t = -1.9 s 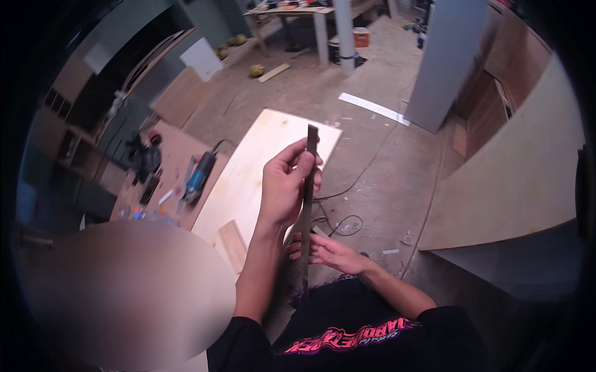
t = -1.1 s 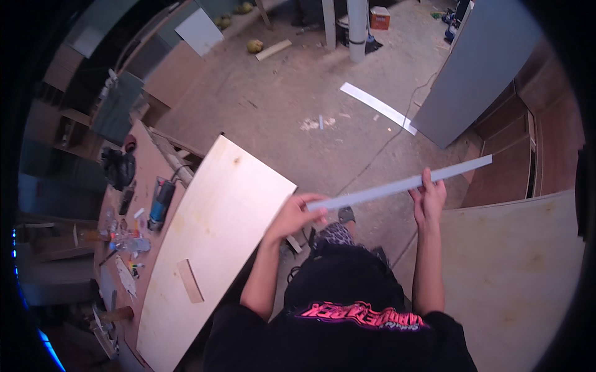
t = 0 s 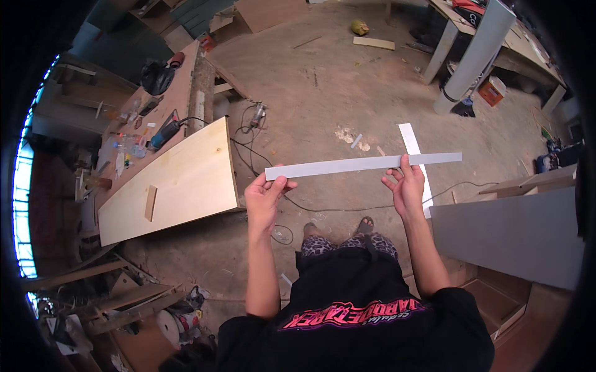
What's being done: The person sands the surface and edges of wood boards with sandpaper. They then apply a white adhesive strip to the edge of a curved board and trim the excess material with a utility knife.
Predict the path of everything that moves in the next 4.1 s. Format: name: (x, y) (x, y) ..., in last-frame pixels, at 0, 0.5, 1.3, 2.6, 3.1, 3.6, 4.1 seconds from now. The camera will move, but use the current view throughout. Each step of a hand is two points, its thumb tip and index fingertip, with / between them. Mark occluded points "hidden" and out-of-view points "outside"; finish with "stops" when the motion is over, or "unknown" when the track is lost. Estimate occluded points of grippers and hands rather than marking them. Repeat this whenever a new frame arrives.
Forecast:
grey edge banding strip: (368, 164) (355, 155) (284, 183) (254, 190) (234, 176) (212, 173) (245, 111)
left hand: (282, 177)/(281, 166) (266, 170)/(265, 161) (250, 168)/(257, 165) (231, 181)/(242, 183) (214, 171)/(226, 173) (178, 164)/(188, 164) (252, 123)/(248, 125)
right hand: (406, 155)/(399, 158) (384, 156)/(379, 164) (278, 170)/(279, 172) (265, 156)/(264, 160) (233, 159)/(236, 160) (254, 81)/(255, 89) (223, 92)/(224, 89)

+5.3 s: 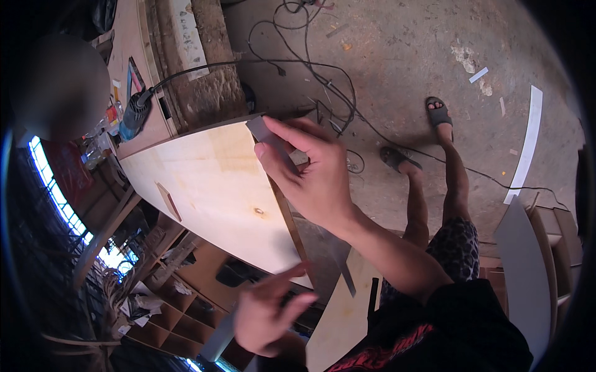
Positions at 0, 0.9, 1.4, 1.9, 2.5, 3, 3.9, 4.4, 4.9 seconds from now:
grey edge banding strip: (326, 234) (278, 162) (275, 160) (273, 162) (266, 150) (266, 150) (267, 159) (264, 157) (277, 186)
left hand: (311, 284)/(298, 256) (239, 129)/(244, 113) (244, 127)/(246, 115) (243, 125)/(247, 115) (238, 124)/(246, 112) (238, 122)/(245, 110) (239, 118)/(248, 109) (236, 117)/(244, 109) (250, 127)/(247, 107)
right hand: (260, 149)/(266, 118) (255, 150)/(265, 122) (256, 149)/(263, 123) (253, 150)/(262, 122) (256, 152)/(264, 127) (255, 150)/(265, 120) (263, 175)/(273, 152) (262, 173)/(269, 154) (274, 199)/(277, 173)

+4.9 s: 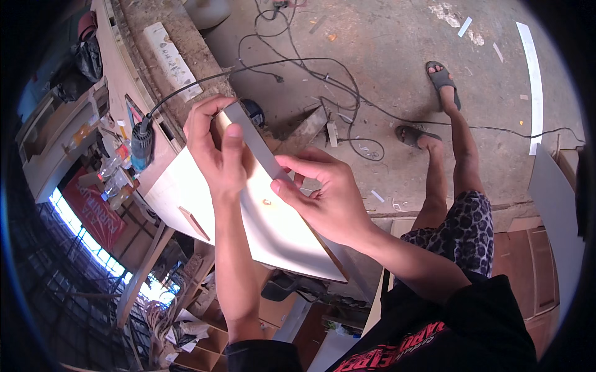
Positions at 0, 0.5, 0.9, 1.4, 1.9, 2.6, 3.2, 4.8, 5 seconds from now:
grey edge banding strip: (277, 173) (274, 170) (287, 185) (280, 180) (295, 198) (294, 198) (292, 199) (308, 214) (309, 210)
left hand: (236, 120)/(230, 104) (240, 120)/(232, 104) (239, 119)/(232, 103) (237, 119)/(231, 102) (234, 112)/(229, 98) (233, 109)/(229, 94) (227, 111)/(225, 94) (223, 92)/(220, 79) (224, 88)/(220, 74)
right hand: (278, 188)/(277, 161) (277, 184)/(275, 158) (282, 196)/(286, 170) (281, 196)/(287, 172) (300, 222)/(306, 198) (298, 218)/(304, 195) (318, 249)/(322, 229) (343, 279)/(346, 263) (343, 277)/(347, 262)

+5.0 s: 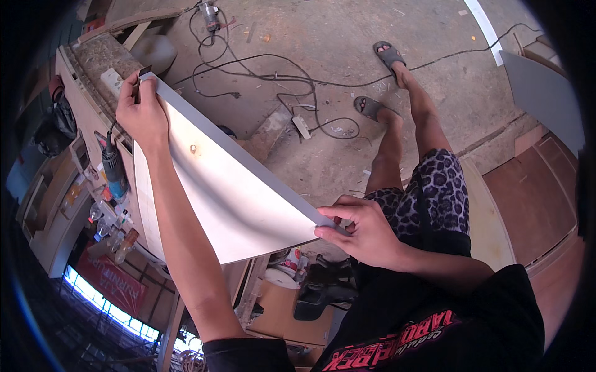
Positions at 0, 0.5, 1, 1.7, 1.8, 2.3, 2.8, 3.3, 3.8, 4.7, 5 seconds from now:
grey edge banding strip: (243, 156) (243, 148) (309, 138) (284, 119) (281, 119) (270, 129) (266, 124) (242, 128) (271, 163) (285, 140) (285, 140)
wooden sanding block with reddish sandpaper: (184, 245) (184, 245) (184, 245) (184, 245) (184, 245) (184, 245) (184, 245) (184, 245) (182, 241) (199, 90) (186, 102)
left hand: (148, 80)/(146, 73) (149, 73)/(145, 68) (279, 265)/(247, 255) (354, 224)/(340, 215) (350, 223)/(339, 217) (352, 221)/(347, 221) (328, 230)/(319, 225) (224, 246)/(207, 251) (198, 237)/(172, 226) (155, 102)/(150, 88) (154, 98)/(149, 87)
right hand: (322, 234)/(320, 216) (317, 228)/(315, 208) (340, 209)/(333, 202) (325, 204)/(331, 193) (331, 209)/(332, 195) (336, 219)/(331, 220) (340, 215)/(330, 218) (304, 252)/(291, 248) (278, 256)/(266, 248) (149, 74)/(194, 54) (145, 77)/(202, 75)

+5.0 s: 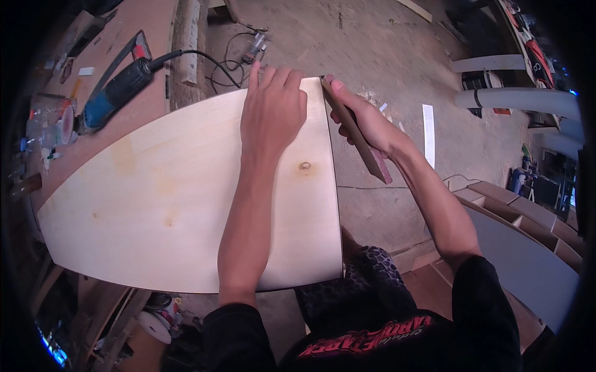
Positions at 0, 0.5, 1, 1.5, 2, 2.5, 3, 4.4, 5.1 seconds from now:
wooden sanding block with reddish sandpaper: (355, 131) (364, 164) (362, 190) (362, 218) (361, 256) (343, 292) (363, 266) (378, 285) (356, 289)
left hand: (294, 87)/(299, 76) (320, 91)/(302, 77) (324, 93)/(302, 75) (328, 95)/(306, 78) (324, 91)/(300, 76) (318, 85)/(297, 72) (293, 177)/(279, 146) (291, 171)/(273, 141) (290, 174)/(274, 143)
right hand: (336, 80)/(329, 113) (343, 121)/(339, 150) (344, 153)/(332, 147) (346, 192)/(340, 176) (349, 244)/(344, 219) (351, 293)/(344, 272) (350, 247)/(339, 223) (362, 274)/(349, 257) (349, 279)/(339, 255)

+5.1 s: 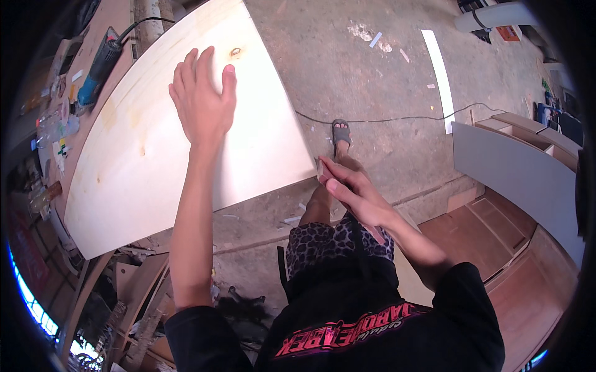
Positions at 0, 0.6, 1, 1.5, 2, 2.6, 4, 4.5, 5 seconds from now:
wooden sanding block with reddish sandpaper: (350, 203) (337, 155) (314, 101) (272, 24) (317, 84) (441, 222) (159, 144) stops
utility knife: hidden hidden hidden hidden hidden hidden hidden (130, 211) (292, 227)
left hand: (230, 70)/(210, 50) (234, 74)/(211, 54) (236, 80)/(212, 58) (234, 80)/(212, 59) (234, 72)/(212, 53) (236, 71)/(211, 50) (70, 142)/(69, 136) (120, 215)/(119, 207) (275, 239)/(255, 240)
right hand: (329, 181)/(322, 160) (306, 130)/(308, 119) (279, 65)/(282, 78) outside/(256, 22) (273, 52)/(282, 69) (435, 191)/(414, 189) (188, 143)/(201, 106) (149, 234)/(138, 199) (298, 240)/(281, 224)

